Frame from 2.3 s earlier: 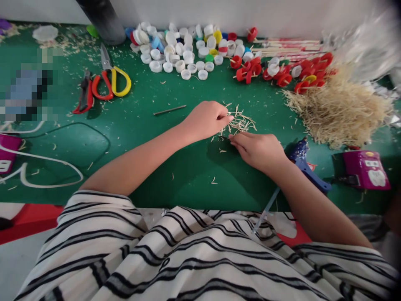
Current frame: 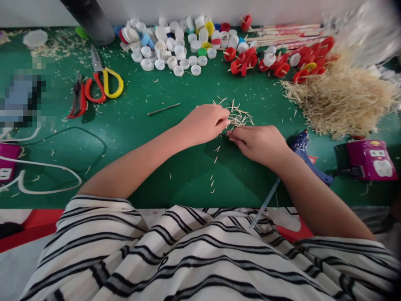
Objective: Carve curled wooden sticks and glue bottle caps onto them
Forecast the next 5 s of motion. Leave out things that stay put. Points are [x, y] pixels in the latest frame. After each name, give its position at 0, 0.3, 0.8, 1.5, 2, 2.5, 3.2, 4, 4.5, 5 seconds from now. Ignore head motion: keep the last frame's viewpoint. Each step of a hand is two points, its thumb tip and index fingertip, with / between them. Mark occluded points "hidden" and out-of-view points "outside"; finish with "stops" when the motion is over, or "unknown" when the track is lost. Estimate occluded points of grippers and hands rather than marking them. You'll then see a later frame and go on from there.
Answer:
short wooden stick: [227, 128] [227, 128] [228, 127] [228, 128] [231, 127] [234, 115] [236, 119] [234, 123] [377, 45] [364, 122]
utility knife: [228, 136] [228, 135] [227, 134] [227, 135] [229, 135] [243, 131] [260, 120] [251, 127] outside outside
left hand: [224, 122]/[215, 126] [224, 121]/[213, 124] [228, 121]/[213, 126] [228, 122]/[213, 127] [230, 121]/[215, 128] [250, 92]/[211, 113] [245, 101]/[217, 118] [240, 108]/[217, 121] [237, 110]/[235, 114] [201, 159]/[209, 157]
right hand: [235, 137]/[232, 141] [235, 136]/[230, 138] [234, 138]/[229, 138] [234, 137]/[231, 138] [236, 138]/[232, 141] [239, 132]/[234, 129] [249, 118]/[243, 129] [232, 132]/[235, 132] [360, 67]/[343, 79] [358, 135]/[343, 139]

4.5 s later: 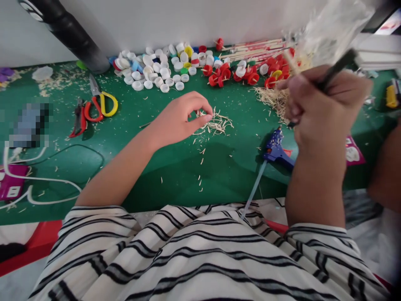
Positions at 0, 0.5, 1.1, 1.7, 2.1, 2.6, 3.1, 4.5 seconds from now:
short wooden stick: [292, 64] [307, 118] [282, 132] [267, 132] [246, 136] [205, 156] [179, 152] [148, 140]
utility knife: [332, 74] [345, 133] [316, 149] [296, 144] [273, 146] [229, 158] [212, 183] [196, 141]
left hand: [209, 117]/[210, 120] [187, 162]/[195, 160] [201, 204]/[194, 209] [201, 183]/[201, 187] [206, 142]/[210, 138] [206, 158]/[207, 150] [180, 155]/[177, 152] [147, 140]/[146, 147]
right hand: [286, 78]/[280, 87] [304, 128]/[296, 132] [282, 141]/[272, 142] [270, 139]/[263, 143] [248, 143]/[245, 150] [210, 163]/[213, 172] [212, 187]/[202, 182] [197, 143]/[197, 146]

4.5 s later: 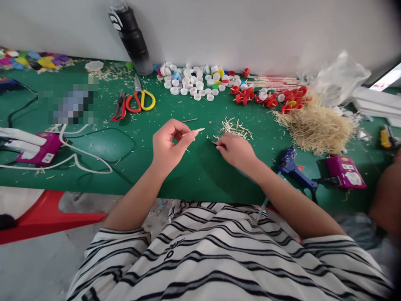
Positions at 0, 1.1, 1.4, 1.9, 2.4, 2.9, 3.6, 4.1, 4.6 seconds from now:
short wooden stick: [197, 131] [210, 167] stops
utility knife: [219, 145] [240, 169] stops
blue hot glue gun: [289, 164] [293, 155] [323, 134] [292, 112] [293, 122] [268, 146] [267, 148] stops
white bottle cap: hidden hidden hidden hidden [229, 115] [228, 132] [227, 134] [227, 135] [226, 137]
left hand: [196, 131]/[190, 137] [209, 137]/[207, 136] [200, 94]/[199, 93] [202, 90]/[199, 85] [234, 122]/[230, 111] [233, 139]/[228, 126] [231, 143]/[229, 128] [232, 143]/[228, 130] [231, 143]/[226, 133]
right hand: [219, 147]/[217, 149] [294, 162]/[298, 157] [314, 143]/[309, 141] [287, 119]/[278, 127] [281, 135]/[270, 139] [252, 158]/[255, 169] [251, 160]/[256, 172] [251, 159]/[250, 163] [250, 158]/[249, 161]

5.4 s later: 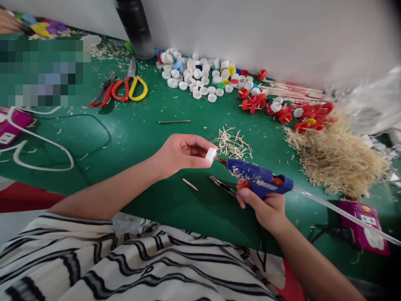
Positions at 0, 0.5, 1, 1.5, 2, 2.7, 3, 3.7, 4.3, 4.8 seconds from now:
right hand: [238, 188]/[236, 189] [238, 188]/[236, 188] [237, 189]/[236, 189] [236, 188]/[235, 189] [240, 187]/[238, 188] [240, 188]/[239, 192] [239, 189]/[239, 191] [239, 189]/[239, 192] [239, 188]/[239, 193] [242, 190]/[242, 197]

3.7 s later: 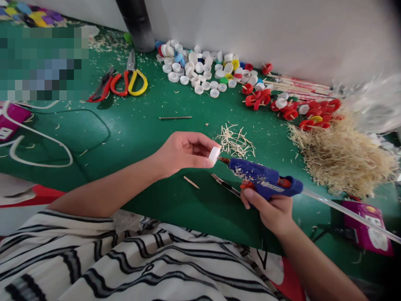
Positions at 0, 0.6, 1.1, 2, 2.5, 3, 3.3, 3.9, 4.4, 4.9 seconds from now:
short wooden stick: [192, 182] [192, 182] [192, 182] [192, 182] [192, 182] [192, 182] [192, 182] [192, 182] [190, 178] [243, 149]
blue hot glue gun: [264, 178] [263, 178] [265, 180] [269, 182] [334, 161] [294, 180] [284, 185] [265, 191] stops
white bottle cap: [214, 156] [214, 154] [215, 156] [216, 157] [210, 150] [209, 150] [209, 154] [204, 133] [201, 130] [203, 140]
left hand: [217, 168]/[217, 148] [217, 167]/[217, 150] [217, 170]/[219, 151] [216, 173]/[218, 150] [208, 162]/[215, 141] [207, 158]/[220, 141] [207, 159]/[222, 145] [206, 135]/[211, 127] [200, 131]/[204, 125] [208, 151]/[206, 133]
right hand: [242, 188]/[241, 191] [241, 187]/[241, 192] [244, 189]/[244, 196] [249, 191]/[247, 196] [329, 175]/[298, 172] unknown

